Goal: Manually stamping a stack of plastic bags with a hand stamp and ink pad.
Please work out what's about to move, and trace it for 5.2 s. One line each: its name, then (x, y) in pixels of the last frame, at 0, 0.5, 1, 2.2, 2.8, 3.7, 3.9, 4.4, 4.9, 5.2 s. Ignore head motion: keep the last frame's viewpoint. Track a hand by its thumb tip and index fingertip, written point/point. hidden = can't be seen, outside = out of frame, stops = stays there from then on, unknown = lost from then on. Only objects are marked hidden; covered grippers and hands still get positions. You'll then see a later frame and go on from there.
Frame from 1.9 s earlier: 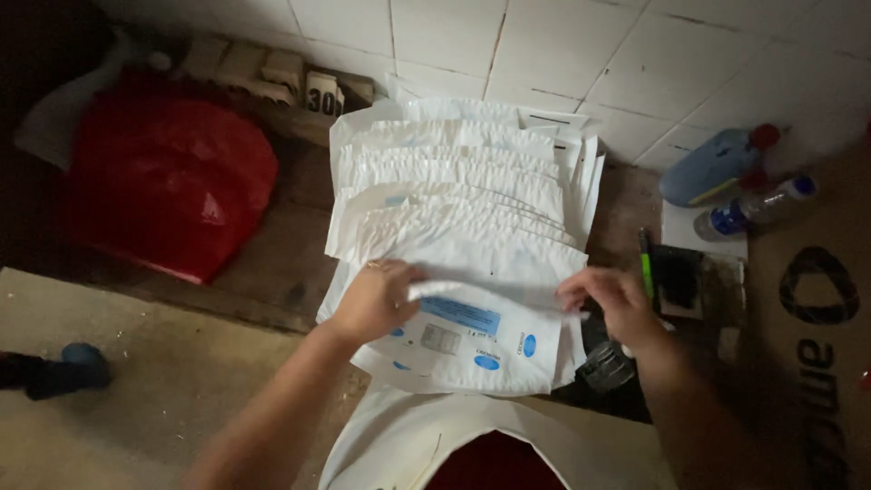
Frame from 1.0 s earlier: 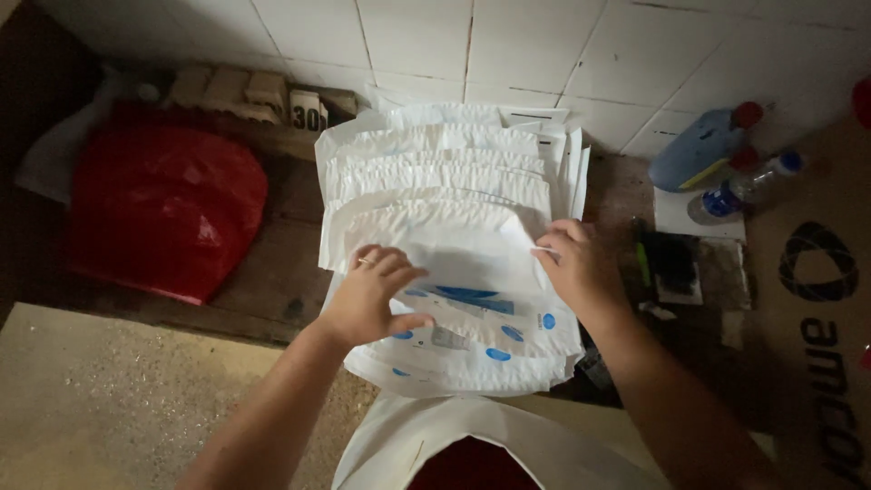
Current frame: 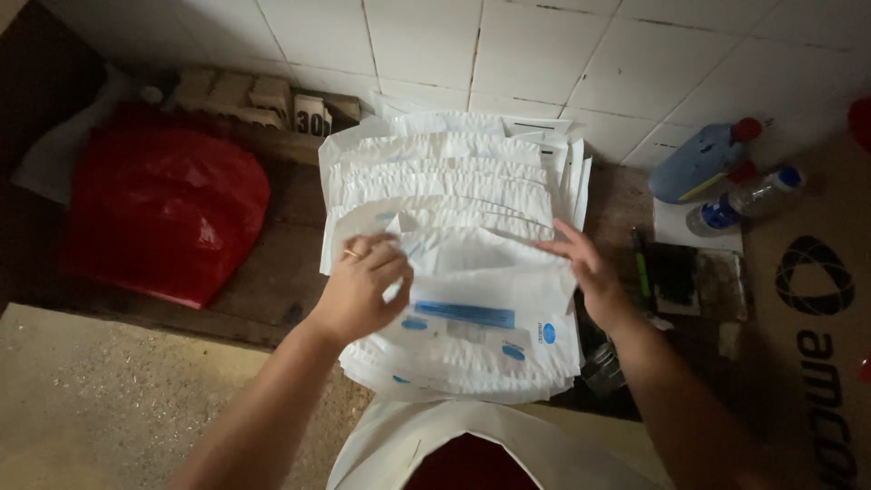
stack of white plastic bags with blue logos: (460, 297) (457, 298) (452, 297) (448, 295) (451, 300) (453, 288) (450, 289) (448, 287) (438, 286) (440, 294)
left hand: (410, 279)/(407, 280) (400, 289)/(410, 227) (402, 283)/(385, 220) (376, 287)/(370, 246) (394, 270)/(393, 230) (416, 316)/(424, 292) (431, 311)/(438, 282) (377, 289)/(378, 285) (382, 278)/(393, 216) (384, 303)/(381, 294)
right hand: (574, 257)/(556, 222) (545, 275)/(539, 295) (535, 241)/(554, 255) (534, 267)/(540, 259) (532, 265)/(519, 258) (512, 263)/(519, 248) (513, 247)/(523, 234) (526, 235)/(530, 220) (504, 293)/(507, 300) (501, 268)/(508, 235)

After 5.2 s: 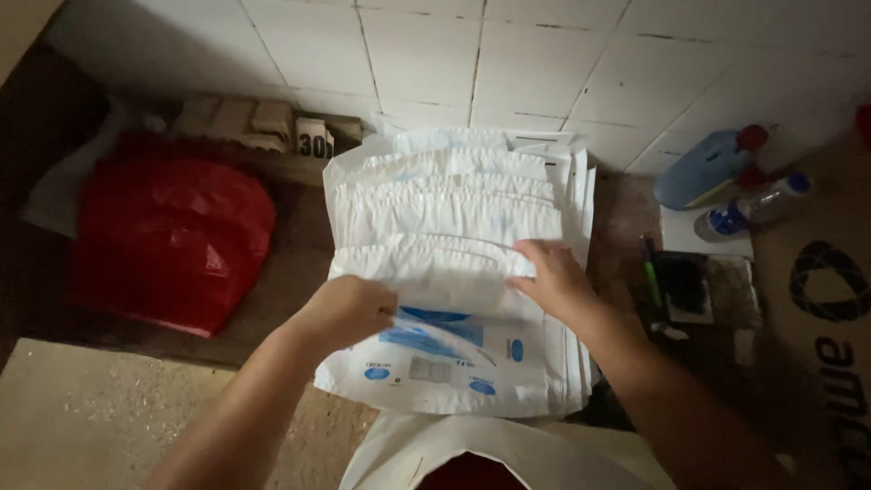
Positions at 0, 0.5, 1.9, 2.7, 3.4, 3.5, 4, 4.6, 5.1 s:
stack of white plastic bags with blue logos: (449, 310) (446, 312) (452, 298) (460, 293) stops
left hand: (394, 322)/(390, 313) (388, 277)/(387, 251) (415, 283)/(421, 218) (403, 279)/(407, 208) (419, 276)/(420, 265) (417, 273)/(433, 256) (409, 308)/(417, 296) (411, 297)/(417, 298) (408, 282)/(427, 265)
right hand: (510, 282)/(515, 248) (523, 266)/(526, 263) (541, 289)/(521, 284) (530, 251)/(533, 238) (547, 249)/(549, 234) (542, 256)/(548, 241) (544, 266)/(541, 278) (525, 252)/(536, 234) (536, 301)/(542, 303)

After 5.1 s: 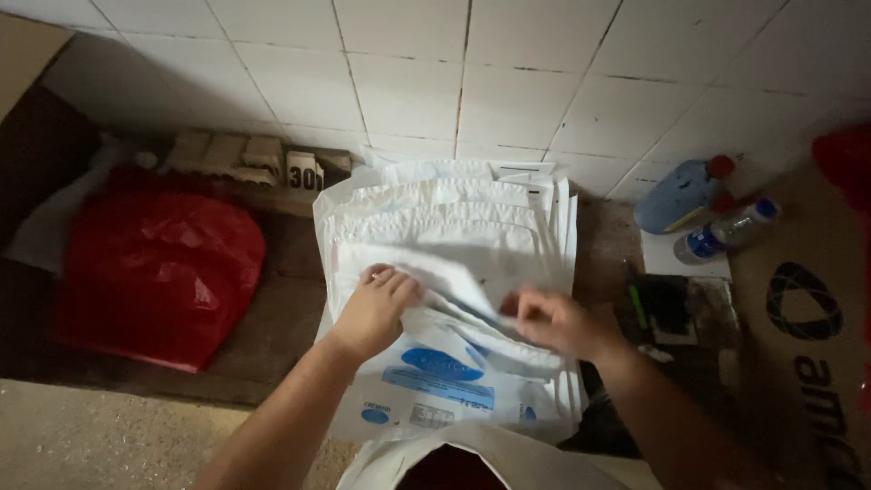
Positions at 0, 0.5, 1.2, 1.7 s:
stack of white plastic bags with blue logos: (449, 320) (446, 321) (445, 338) (442, 338)
left hand: (396, 312)/(414, 295) (404, 431)/(404, 420) (423, 468)/(438, 423) (431, 464)/(445, 424)
right hand: (522, 329)/(527, 330) (522, 271)/(525, 250) (527, 273)/(531, 256) (526, 280)/(528, 256)

